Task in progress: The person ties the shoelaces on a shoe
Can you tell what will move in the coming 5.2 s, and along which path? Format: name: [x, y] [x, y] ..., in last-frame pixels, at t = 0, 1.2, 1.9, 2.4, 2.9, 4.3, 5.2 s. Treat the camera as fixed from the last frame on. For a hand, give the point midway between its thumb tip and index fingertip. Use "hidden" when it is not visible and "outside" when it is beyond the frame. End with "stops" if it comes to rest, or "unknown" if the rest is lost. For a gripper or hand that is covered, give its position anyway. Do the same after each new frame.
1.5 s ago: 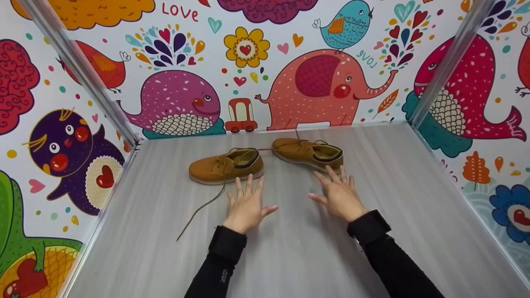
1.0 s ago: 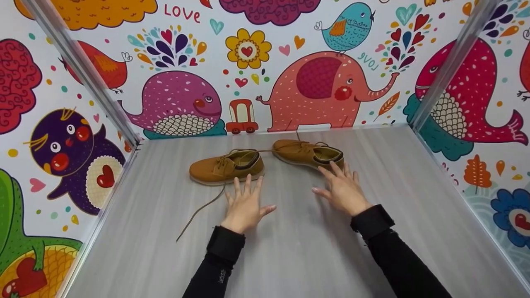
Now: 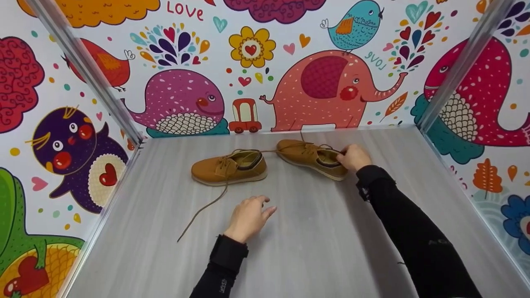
tan leather shoe: [312, 158] [307, 194] [302, 234] stops
brown shoelace: [308, 150] [302, 182] [300, 223] [300, 224] [300, 224] [310, 222] [301, 223]
left hand: [272, 208] [297, 211] [293, 238] [288, 231] [284, 212] [328, 200] [282, 222]
right hand: [339, 159] [336, 200] [316, 263] [325, 241] [321, 245] [361, 224] [289, 189]

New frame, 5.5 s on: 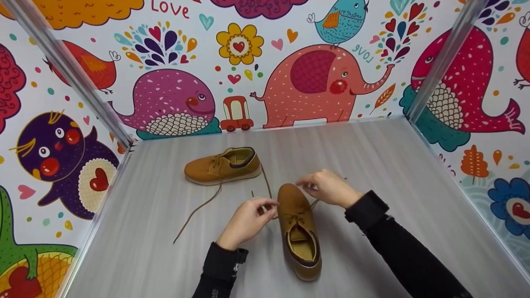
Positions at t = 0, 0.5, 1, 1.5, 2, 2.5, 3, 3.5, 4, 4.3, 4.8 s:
left hand: [277, 214] [284, 222] [269, 229] [277, 224] [290, 213] [288, 207] [287, 212] [285, 216] [274, 219] [279, 222] [268, 224]
right hand: [298, 192] [314, 211] [329, 205] [349, 191] [322, 204] [300, 215] [307, 215] [311, 219] [341, 209] [314, 221] [327, 222]

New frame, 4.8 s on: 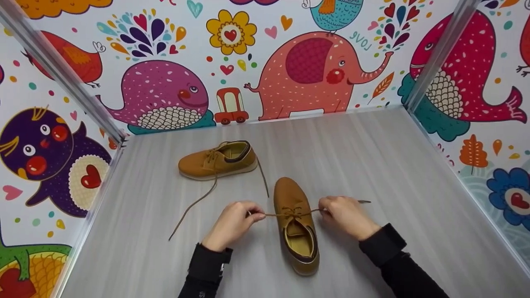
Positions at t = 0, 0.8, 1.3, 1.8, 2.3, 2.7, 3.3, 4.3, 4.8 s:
brown shoelace: [293, 214] [294, 214] [294, 214] [293, 212] [294, 210] [295, 210] [293, 210] [288, 209] [283, 205]
left hand: [264, 220] [259, 219] [270, 226] [269, 185] [289, 191] [292, 209] [280, 206] [281, 211] [276, 203]
right hand: [324, 216] [336, 212] [334, 213] [334, 214] [334, 209] [329, 208] [324, 183] [280, 198] [285, 218]

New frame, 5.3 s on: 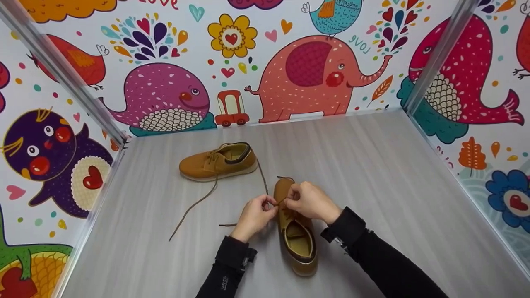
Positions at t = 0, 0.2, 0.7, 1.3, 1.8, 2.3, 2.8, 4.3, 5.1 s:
left hand: [275, 211] [272, 217] [259, 236] [252, 226] [262, 216] [276, 217] [280, 211] [284, 219] [285, 219]
right hand: [288, 206] [289, 204] [292, 203] [290, 203] [291, 203] [291, 205] [291, 204] [288, 208] [297, 233]

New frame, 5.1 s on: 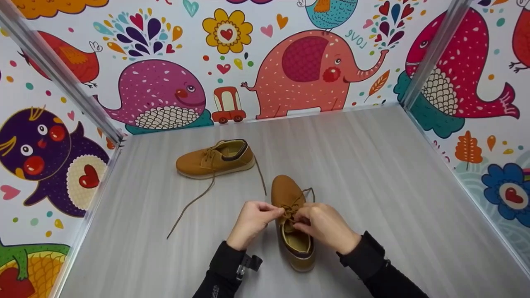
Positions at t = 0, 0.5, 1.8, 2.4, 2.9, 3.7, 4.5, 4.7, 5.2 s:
right hand: [295, 229] [296, 215] [296, 216] [295, 209] [291, 209] [288, 213] [289, 221] [300, 215] [308, 215]

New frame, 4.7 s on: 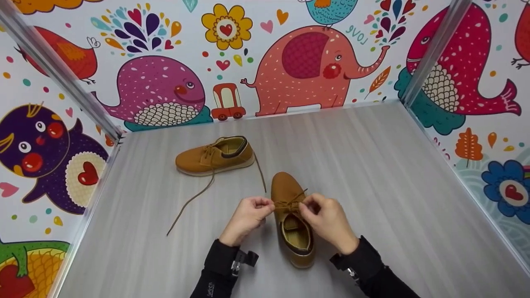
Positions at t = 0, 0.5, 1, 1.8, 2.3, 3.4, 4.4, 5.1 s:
left hand: [275, 211] [272, 216] [278, 214] [267, 212] [257, 214] [270, 219] [264, 224] [257, 224]
right hand: [300, 212] [309, 212] [306, 208] [308, 207] [314, 206] [311, 211] [315, 214] [325, 212]

